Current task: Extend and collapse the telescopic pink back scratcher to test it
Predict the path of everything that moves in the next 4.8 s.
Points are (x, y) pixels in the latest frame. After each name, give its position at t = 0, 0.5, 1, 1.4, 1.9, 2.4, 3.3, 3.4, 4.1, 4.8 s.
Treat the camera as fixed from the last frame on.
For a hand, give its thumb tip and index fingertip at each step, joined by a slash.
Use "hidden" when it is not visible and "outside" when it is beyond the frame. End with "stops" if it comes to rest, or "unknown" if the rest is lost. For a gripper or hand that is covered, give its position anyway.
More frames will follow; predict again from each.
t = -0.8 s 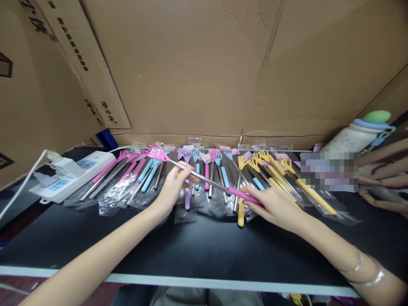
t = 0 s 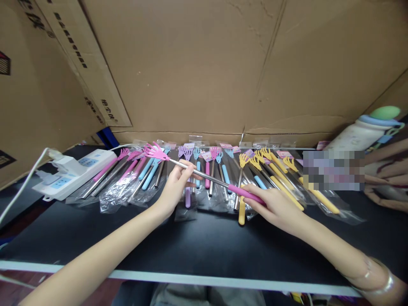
pink telescopic back scratcher: (189, 169) (189, 169) (187, 169) (188, 172) (187, 172) (186, 173) (186, 172) (185, 171) (197, 183) (198, 192)
pink handle grip: (245, 195) (246, 196) (245, 196) (243, 195) (235, 202) (232, 200) (226, 194) (228, 193) (237, 195) (236, 196)
left hand: (196, 165)/(193, 170) (195, 166)/(194, 171) (195, 167)/(194, 173) (197, 170)/(195, 177) (198, 172)/(198, 179) (201, 174)/(201, 184) (208, 177)/(209, 185) (207, 176)/(209, 183) (208, 186)/(208, 182) (208, 191)/(199, 194)
right hand: (245, 199)/(241, 197) (245, 198)/(237, 203) (243, 198)/(237, 202) (243, 198)/(242, 200) (234, 202)/(234, 216) (230, 201)/(230, 214) (224, 195)/(225, 206) (226, 194)/(227, 205) (235, 197)/(239, 201) (235, 197)/(240, 198)

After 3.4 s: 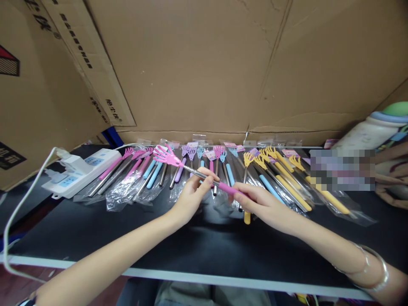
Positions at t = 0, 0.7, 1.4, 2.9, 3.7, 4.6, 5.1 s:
pink telescopic back scratcher: (191, 170) (202, 182) (203, 191) (194, 182) (201, 189) (204, 177) (210, 178)
pink handle grip: (234, 192) (243, 194) (242, 196) (239, 186) (238, 199) (246, 194) (256, 186)
left hand: (213, 175)/(215, 182) (213, 185)/(213, 182) (214, 191)/(204, 194) (208, 184)/(198, 184) (217, 193)/(211, 189) (202, 174)/(205, 173) (204, 171)/(203, 175)
right hand: (232, 194)/(233, 204) (241, 197)/(245, 201) (241, 196)/(246, 197) (252, 189)/(243, 188) (237, 200)/(235, 197) (244, 195)/(232, 196) (255, 188)/(248, 187)

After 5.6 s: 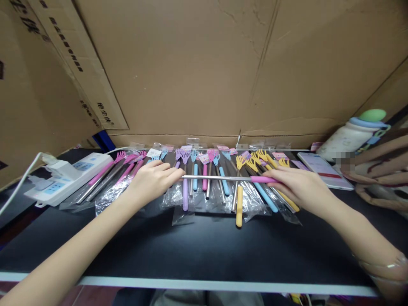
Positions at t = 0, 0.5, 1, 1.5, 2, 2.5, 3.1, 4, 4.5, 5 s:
pink telescopic back scratcher: (207, 177) (221, 163) (208, 175) (196, 182) (226, 166) (220, 161) (210, 172) (197, 185) (195, 191) (198, 185)
pink handle grip: (268, 179) (313, 166) (270, 181) (239, 183) (329, 172) (337, 168) (282, 177) (240, 188) (237, 195) (243, 187)
left hand: (176, 171)/(176, 177) (159, 162)/(154, 163) (173, 170)/(174, 172) (183, 178)/(179, 183) (153, 158)/(149, 163) (140, 153)/(138, 157) (162, 166)/(165, 169) (184, 181)/(178, 182) (183, 183)/(187, 184) (182, 181)/(185, 182)
right hand: (268, 183)/(266, 180) (307, 169)/(307, 164) (269, 184)/(268, 182) (239, 184)/(244, 185) (324, 171)/(331, 171) (333, 170)/(342, 169) (289, 177)/(289, 178) (243, 189)/(248, 189) (238, 193)/(243, 194) (246, 186)/(254, 191)

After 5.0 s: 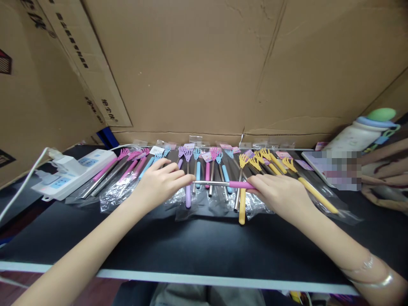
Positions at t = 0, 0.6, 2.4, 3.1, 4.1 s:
pink telescopic back scratcher: (201, 183) (211, 170) (217, 175) (209, 198) (209, 184)
pink handle grip: (246, 185) (280, 176) (363, 184) (273, 207) (255, 187)
left hand: (185, 178)/(188, 180) (167, 165)/(168, 167) (106, 166)/(113, 165) (172, 185)/(172, 193) (194, 180)/(193, 183)
right hand: (250, 184)/(258, 189) (279, 181)/(291, 183) (363, 184)/(368, 186) (283, 202)/(288, 205) (260, 186)/(266, 189)

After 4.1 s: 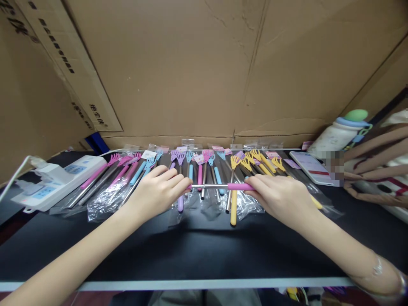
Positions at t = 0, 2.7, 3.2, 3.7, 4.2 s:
pink telescopic back scratcher: (200, 186) (202, 190) (197, 204) (198, 172) (201, 165)
pink handle grip: (244, 187) hidden (239, 208) (243, 183) (220, 198)
left hand: (184, 183)/(184, 185) (144, 184)/(148, 189) (184, 195)/(181, 205) (182, 175)/(186, 173) (207, 187)/(210, 180)

